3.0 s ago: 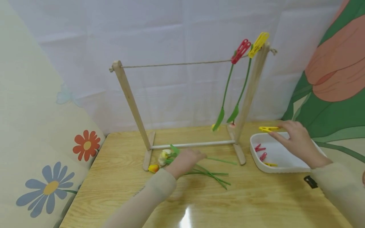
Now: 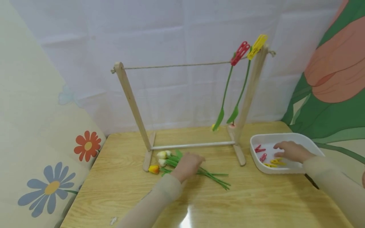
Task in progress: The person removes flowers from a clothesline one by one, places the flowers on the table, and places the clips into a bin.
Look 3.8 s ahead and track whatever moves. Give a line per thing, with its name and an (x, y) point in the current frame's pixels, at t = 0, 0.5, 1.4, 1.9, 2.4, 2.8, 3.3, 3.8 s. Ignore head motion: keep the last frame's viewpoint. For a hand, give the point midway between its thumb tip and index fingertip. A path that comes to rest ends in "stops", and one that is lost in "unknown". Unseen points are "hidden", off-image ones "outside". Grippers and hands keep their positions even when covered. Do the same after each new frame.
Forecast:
left hand: (203, 162) (205, 155) (213, 131) (218, 121) (220, 111) (222, 103) (227, 94) unknown
right hand: (279, 155) (277, 146) (272, 140) (268, 139) (265, 140) (263, 141) (261, 142) unknown

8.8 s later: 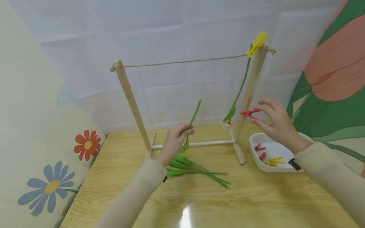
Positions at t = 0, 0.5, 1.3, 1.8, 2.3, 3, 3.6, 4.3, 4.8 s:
red clothespin: (250, 114) (253, 118) (256, 130) (259, 134) (263, 137) (266, 139) (269, 142) hidden hidden
yellow tulip: (190, 126) (190, 131) (195, 144) (195, 149) (197, 159) (196, 166) (193, 168) (192, 171) (191, 172)
left hand: (195, 130) (196, 134) (198, 146) (200, 154) (202, 161) (202, 170) (197, 172) (195, 177) (198, 180)
right hand: (257, 114) (260, 119) (261, 131) (264, 136) (267, 139) (271, 140) (275, 145) unknown

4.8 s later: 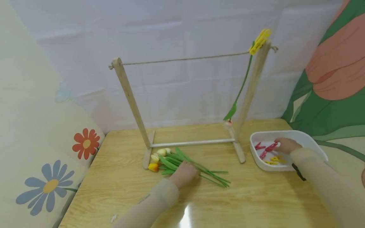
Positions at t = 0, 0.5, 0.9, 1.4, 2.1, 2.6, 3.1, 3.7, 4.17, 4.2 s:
left hand: (198, 179) (197, 175) (196, 171) (204, 157) (212, 144) (216, 135) (219, 129) (225, 122) (230, 114) (230, 113)

